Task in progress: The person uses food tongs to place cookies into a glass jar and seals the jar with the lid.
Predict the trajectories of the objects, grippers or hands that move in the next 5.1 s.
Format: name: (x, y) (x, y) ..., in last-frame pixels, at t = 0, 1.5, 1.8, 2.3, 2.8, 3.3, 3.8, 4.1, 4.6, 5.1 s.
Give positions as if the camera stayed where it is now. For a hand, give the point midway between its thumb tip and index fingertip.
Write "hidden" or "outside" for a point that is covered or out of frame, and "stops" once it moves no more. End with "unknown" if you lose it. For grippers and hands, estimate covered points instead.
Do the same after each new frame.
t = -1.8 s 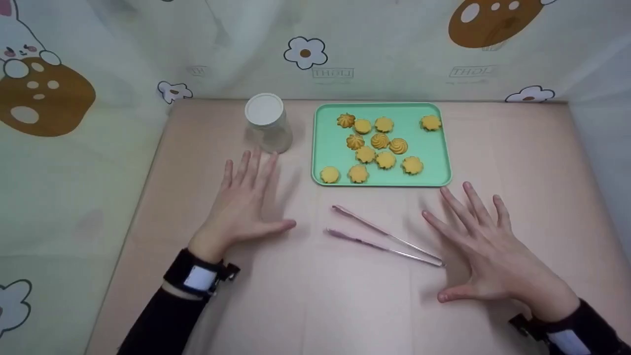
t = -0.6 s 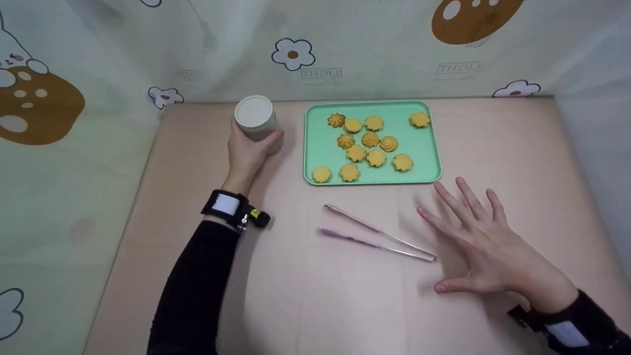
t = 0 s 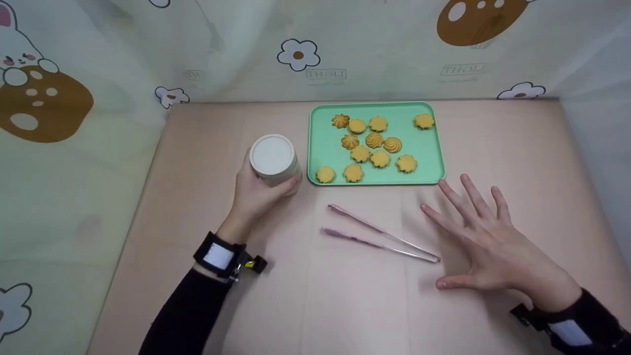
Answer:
clear glass jar: (280, 175) (352, 206) (351, 203) (347, 203) stops
white round jar lid: (272, 155) (353, 194) (355, 193) (351, 190) (350, 190) (350, 190) (352, 191) (351, 193) (353, 186) (355, 198)
left hand: (280, 163) (355, 201) (356, 198) (353, 198) (353, 198) (353, 199) (354, 199) (354, 198) (353, 194) (353, 201)
right hand: (426, 249) (353, 205) (339, 194) (335, 194) (334, 193) (336, 193) (335, 200) (333, 204) (338, 192) (339, 206)

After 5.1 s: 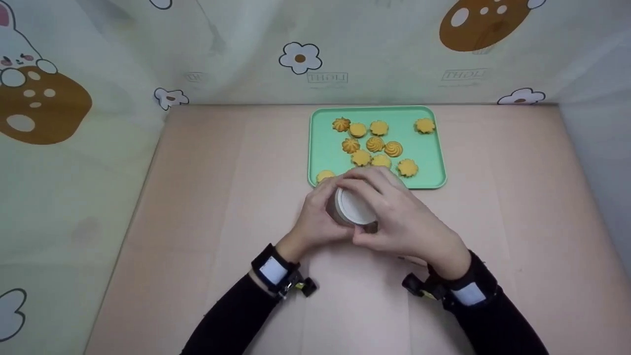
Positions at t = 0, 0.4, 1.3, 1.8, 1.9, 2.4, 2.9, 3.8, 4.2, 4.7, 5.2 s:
white round jar lid: (358, 202) (359, 203) (364, 197) (369, 190) (375, 186) (409, 169) (465, 162) (472, 167) stops
right hand: (341, 211) (335, 210) (344, 198) (351, 194) (357, 188) (395, 173) (451, 163) (457, 167) (457, 163) (405, 244) (414, 258)

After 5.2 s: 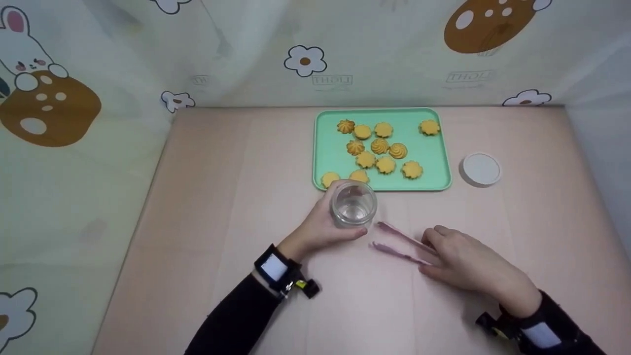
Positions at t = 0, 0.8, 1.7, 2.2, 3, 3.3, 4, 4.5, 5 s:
pink-tipped metal food tongs: (430, 257) (450, 163) (466, 147) (465, 150) (461, 152) (460, 153) (453, 150) (430, 178) (423, 193)
flower-shaped butter cookie: (429, 127) (429, 127) (429, 127) (429, 127) (430, 128) (428, 128) (414, 126) (364, 176) (357, 196)
right hand: (419, 260) (441, 164) (456, 139) (454, 143) (449, 146) (448, 149) (437, 147) (414, 188) (401, 204)

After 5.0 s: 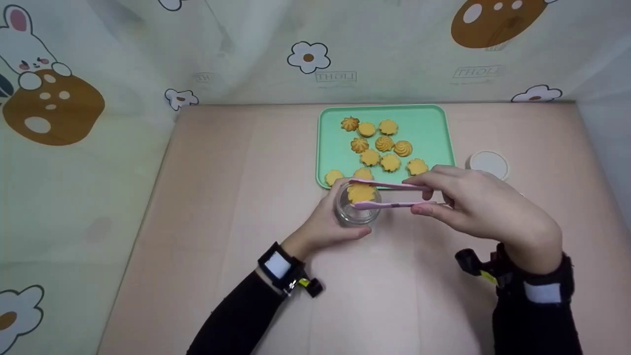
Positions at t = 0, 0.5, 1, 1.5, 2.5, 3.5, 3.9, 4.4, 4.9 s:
pink-tipped metal food tongs: (428, 195) (424, 199) (423, 199) (441, 169) (467, 177) (462, 184) (461, 184) (455, 176) (431, 200)
flower-shaped butter cookie: (361, 194) (357, 198) (355, 212) stops
flower-shaped butter cookie: (417, 168) (417, 168) (417, 168) (417, 168) (417, 168) (415, 171) (413, 169) (405, 157) (370, 188)
right hand: (406, 203) (400, 207) (401, 207) (422, 175) (452, 176) (448, 189) (445, 188) (441, 180) (415, 202)

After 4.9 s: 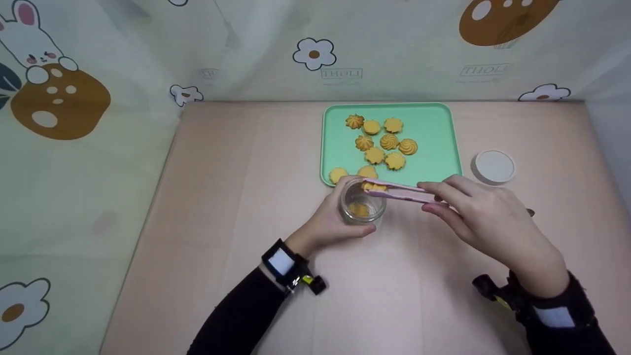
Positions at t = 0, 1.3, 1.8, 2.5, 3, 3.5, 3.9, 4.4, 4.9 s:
pink-tipped metal food tongs: (437, 198) (428, 206) (444, 178) (442, 180) (440, 181) (440, 184) (441, 187) (446, 178) (438, 188)
flower-shaped butter cookie: (375, 186) (363, 202) stops
flower-shaped butter cookie: (394, 161) (394, 161) (394, 161) (394, 161) (394, 161) (394, 161) (394, 164) (401, 152) (379, 157)
right hand: (420, 200) (403, 207) (426, 177) (427, 173) (425, 174) (423, 178) (422, 183) (429, 176) (420, 186)

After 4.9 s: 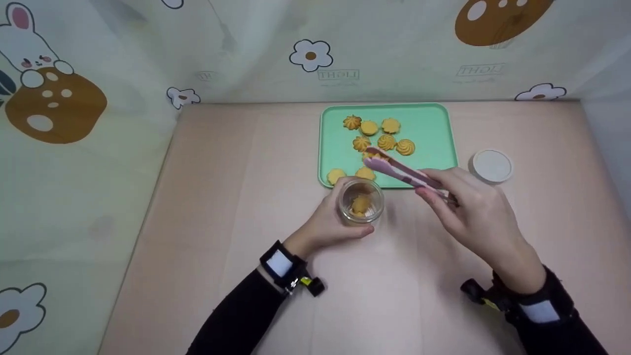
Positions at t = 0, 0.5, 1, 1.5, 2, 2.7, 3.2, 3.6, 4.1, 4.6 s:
pink-tipped metal food tongs: (436, 188) (428, 206) (427, 210) (425, 212) (429, 202) (428, 157) (422, 159) (420, 160) (420, 162) (420, 167)
flower-shaped butter cookie: (377, 158) (364, 191) (362, 199) (354, 205) stops
right hand: (417, 186) (404, 208) (402, 213) (402, 213) (409, 203) (409, 160) (402, 159) (402, 161) (400, 163) (402, 169)

